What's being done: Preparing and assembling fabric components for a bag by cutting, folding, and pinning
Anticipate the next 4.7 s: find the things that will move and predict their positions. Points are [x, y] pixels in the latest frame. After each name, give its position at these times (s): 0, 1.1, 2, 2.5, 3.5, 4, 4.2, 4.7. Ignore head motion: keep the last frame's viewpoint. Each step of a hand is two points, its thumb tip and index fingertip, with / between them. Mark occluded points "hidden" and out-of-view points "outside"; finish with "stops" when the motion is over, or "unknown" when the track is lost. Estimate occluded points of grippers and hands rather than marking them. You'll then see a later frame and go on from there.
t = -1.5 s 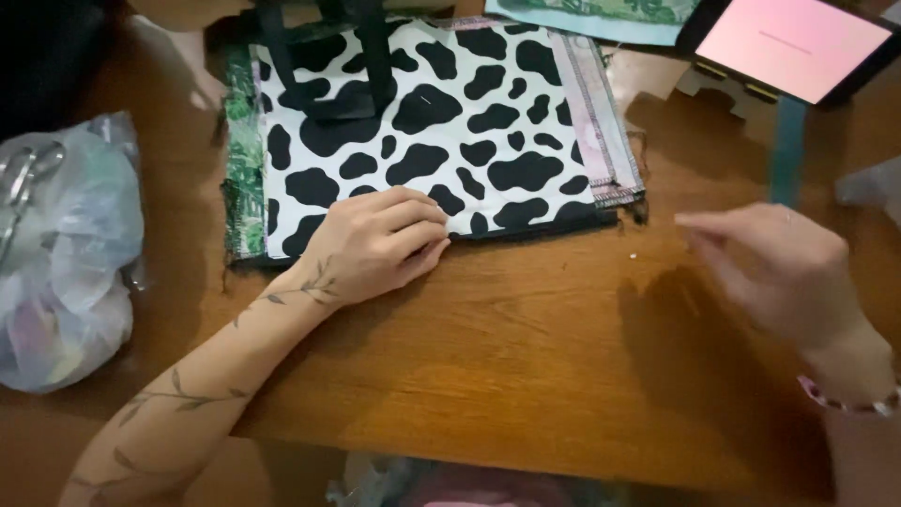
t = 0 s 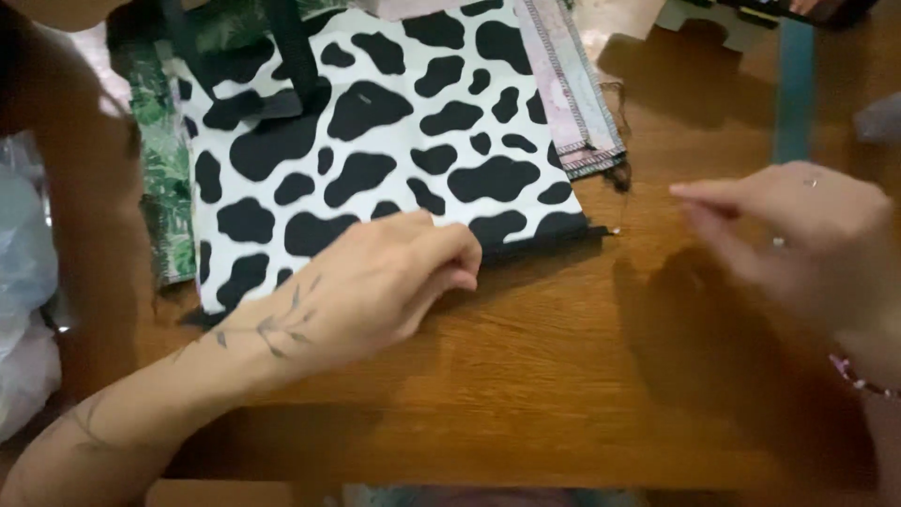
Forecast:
cow-print fabric panel with black zipper edge: [377, 148] [392, 176] [392, 176] [393, 190] [439, 188] [396, 201] stops
left hand: [470, 278]/[464, 279] [481, 448]/[525, 439] [419, 282]/[403, 272] [404, 269]/[404, 272] [400, 219]/[416, 223] [465, 440]/[458, 417] [453, 435]/[449, 422] [459, 465]/[471, 466]
right hand: [685, 204]/[679, 194] [476, 305]/[425, 306] [512, 396]/[491, 386] [499, 424]/[486, 405] [469, 458]/[469, 466] outside outside [454, 301]/[422, 319]

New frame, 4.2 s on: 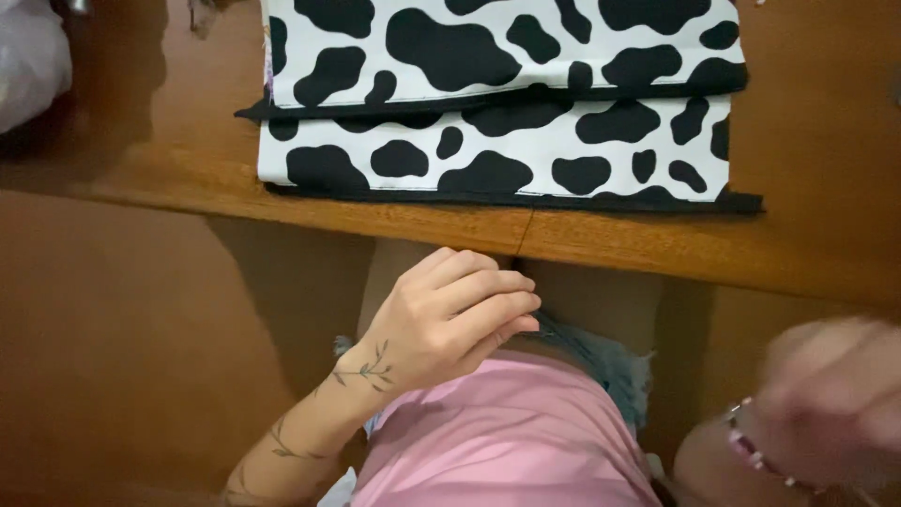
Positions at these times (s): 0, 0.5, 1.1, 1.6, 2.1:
left hand: [538, 314]/[533, 302] [540, 343]/[542, 345] [504, 329]/[478, 320] [506, 340]/[506, 314] [522, 350]/[517, 330]
right hand: [894, 439]/[857, 433] [585, 170]/[543, 186] [135, 32]/[94, 70] outside outside

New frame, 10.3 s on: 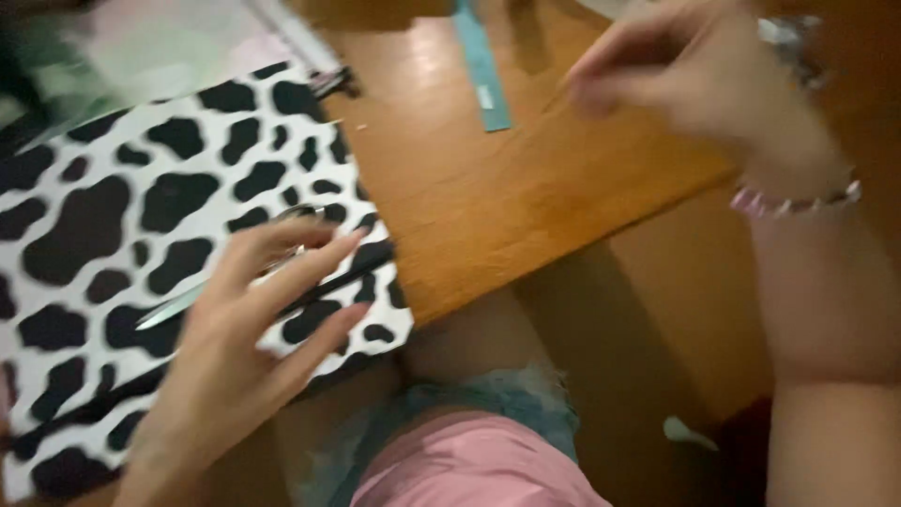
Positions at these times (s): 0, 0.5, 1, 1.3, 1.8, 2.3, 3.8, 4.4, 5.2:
silver scissors: [232, 275] [232, 275] [232, 275] [232, 275] [229, 276] [227, 213] [180, 39] [195, 32] [194, 33]
left hand: [358, 308]/[358, 235] [298, 372]/[295, 302] [305, 376]/[304, 312] [306, 345]/[305, 305] [295, 337]/[287, 304] [282, 336]/[274, 319] [290, 332]/[249, 282] [314, 344]/[269, 276] [312, 343]/[268, 279]
right hand: [574, 93]/[574, 81] [881, 9]/outside [756, 4]/[779, 5] [500, 136]/[504, 131] [279, 271]/[259, 253] [271, 204]/[234, 198] [221, 31]/[182, 27] [224, 32]/[196, 29] [216, 31]/[198, 27]

